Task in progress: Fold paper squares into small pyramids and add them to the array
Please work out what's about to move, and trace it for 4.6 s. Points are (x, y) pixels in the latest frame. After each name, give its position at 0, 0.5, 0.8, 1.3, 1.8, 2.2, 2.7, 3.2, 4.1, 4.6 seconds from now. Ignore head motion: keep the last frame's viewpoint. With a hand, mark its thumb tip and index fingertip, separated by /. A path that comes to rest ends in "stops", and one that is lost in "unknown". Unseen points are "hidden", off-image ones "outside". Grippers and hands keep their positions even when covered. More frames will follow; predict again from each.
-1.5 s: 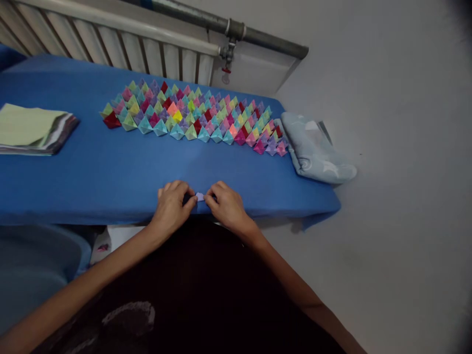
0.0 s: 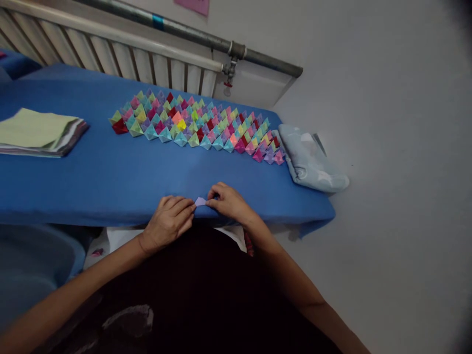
small purple origami piece: (200, 202) (201, 199) (200, 201) (201, 200) (200, 202) (199, 204) (199, 202) (200, 192) (196, 183) (202, 160)
left hand: (192, 213)/(200, 206) (199, 211)/(208, 203) (194, 214)/(202, 206) (190, 210)/(196, 203) (197, 200)/(196, 197) (198, 201)/(197, 202) (197, 201)/(197, 202) (197, 193)/(194, 190) (194, 179)/(195, 174) (200, 156)/(204, 160)
right hand: (206, 201)/(208, 200) (207, 199)/(208, 200) (206, 200)/(208, 200) (208, 202)/(205, 202) (209, 202)/(204, 202) (200, 199)/(196, 200) (206, 200)/(202, 203) (212, 193)/(209, 195) (212, 194)/(202, 193) (205, 156)/(205, 157)

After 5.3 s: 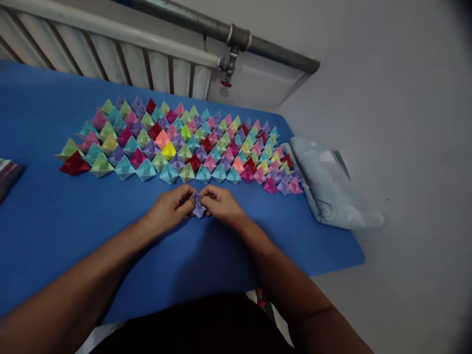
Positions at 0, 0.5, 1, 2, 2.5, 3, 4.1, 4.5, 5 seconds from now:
small purple origami piece: (198, 206) (197, 204) (193, 206) (191, 204) (193, 202) (192, 205) (189, 217) (190, 213) (190, 211)
left hand: (196, 201)/(198, 201) (195, 201)/(197, 198) (194, 200)/(194, 196) (194, 203)/(191, 198) (193, 203)/(193, 196) (192, 194)/(193, 197) (187, 210)/(187, 213) (189, 205)/(189, 208) (188, 203)/(189, 208)
right hand: (200, 200)/(200, 200) (199, 199)/(199, 199) (197, 204)/(196, 198) (196, 205)/(192, 196) (200, 202)/(195, 195) (198, 204)/(190, 195) (195, 207)/(190, 208) (195, 206)/(193, 211) (196, 205)/(195, 211)

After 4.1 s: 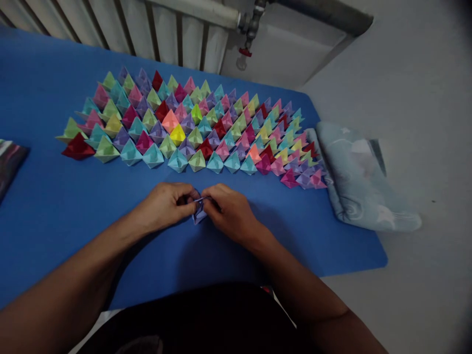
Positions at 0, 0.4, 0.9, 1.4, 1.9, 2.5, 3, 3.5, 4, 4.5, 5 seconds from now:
left hand: (197, 202)/(196, 205) (199, 197)/(199, 200) (198, 195)/(199, 200) (189, 206)/(194, 206) (198, 217)/(195, 215) (196, 216)/(195, 219) (197, 203)/(191, 198) (196, 202)/(192, 204) (195, 198)/(193, 202) (190, 200)/(190, 198) (188, 196)/(185, 196)
right hand: (206, 200)/(200, 200) (206, 198)/(204, 202) (207, 196)/(205, 203) (209, 198)/(208, 196) (209, 217)/(204, 216) (205, 215)/(204, 217) (209, 205)/(209, 200) (206, 201)/(205, 197) (205, 199)/(205, 201) (213, 206)/(210, 207) (193, 223)/(196, 216)

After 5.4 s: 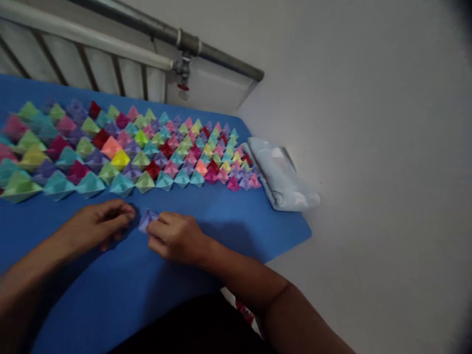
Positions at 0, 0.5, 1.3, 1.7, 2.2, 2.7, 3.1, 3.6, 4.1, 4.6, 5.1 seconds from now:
small purple origami piece: (148, 221) (218, 191) (224, 186) stops
pale yellow paper square: hidden hidden hidden hidden hidden hidden hidden hidden hidden (82, 286) (127, 296)
left hand: (141, 215)/(134, 216) (140, 211)/(133, 217) (138, 211)/(135, 216) (142, 216)/(134, 219) (114, 212)/(129, 220) outside outside outside unknown
right hand: (150, 234)/(152, 235) (221, 200)/(216, 200) (230, 190)/(226, 187) (212, 210)/(210, 213) (182, 235)/(182, 238) (172, 250)/(175, 247) (172, 252)/(176, 249) (173, 251)/(176, 247) (173, 250)/(176, 246) (145, 289)/(125, 284) (176, 289)/(168, 287)

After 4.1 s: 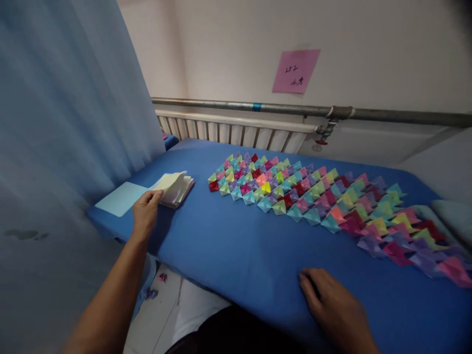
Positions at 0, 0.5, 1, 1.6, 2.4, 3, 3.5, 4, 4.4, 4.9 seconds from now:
pale yellow paper square: (167, 182) (257, 249) (279, 275) (282, 275) (285, 280) (283, 281) (282, 274) stops
left hand: (161, 189)/(164, 194) (266, 290)/(270, 293) (247, 281)/(257, 269) (260, 279)/(273, 280) (278, 309)/(284, 298) (281, 311)/(285, 310) (286, 301)/(280, 300) (283, 290)/(273, 292) (281, 289)/(272, 289) (268, 292)/(287, 296)
right hand: (303, 273)/(300, 275) (275, 288)/(263, 271) (307, 310)/(299, 302) (298, 288)/(295, 267) (296, 293)/(289, 275) (310, 320)/(299, 310) (305, 306)/(306, 311) (307, 304)/(311, 314) (309, 304)/(311, 314) (317, 312)/(312, 306)

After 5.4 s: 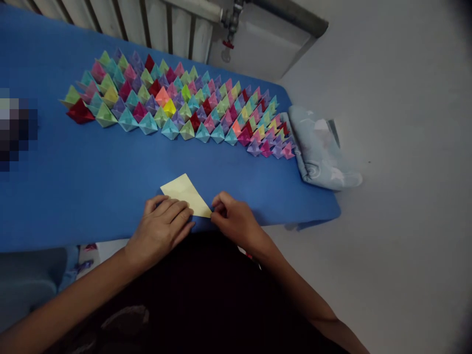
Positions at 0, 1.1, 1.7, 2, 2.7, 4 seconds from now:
pale yellow paper square: (187, 195) (196, 213) (195, 209) (195, 207) (192, 201) (190, 202)
left hand: (192, 218)/(195, 212) (180, 209)/(185, 208) (191, 225)/(191, 218) (191, 220)/(192, 217) (187, 214)/(188, 215) (169, 228)/(192, 217)
right hand: (216, 214)/(212, 210) (180, 191)/(185, 196) (213, 209)/(209, 207) (222, 205)/(213, 209) (214, 207)/(215, 210) (213, 205)/(219, 209)

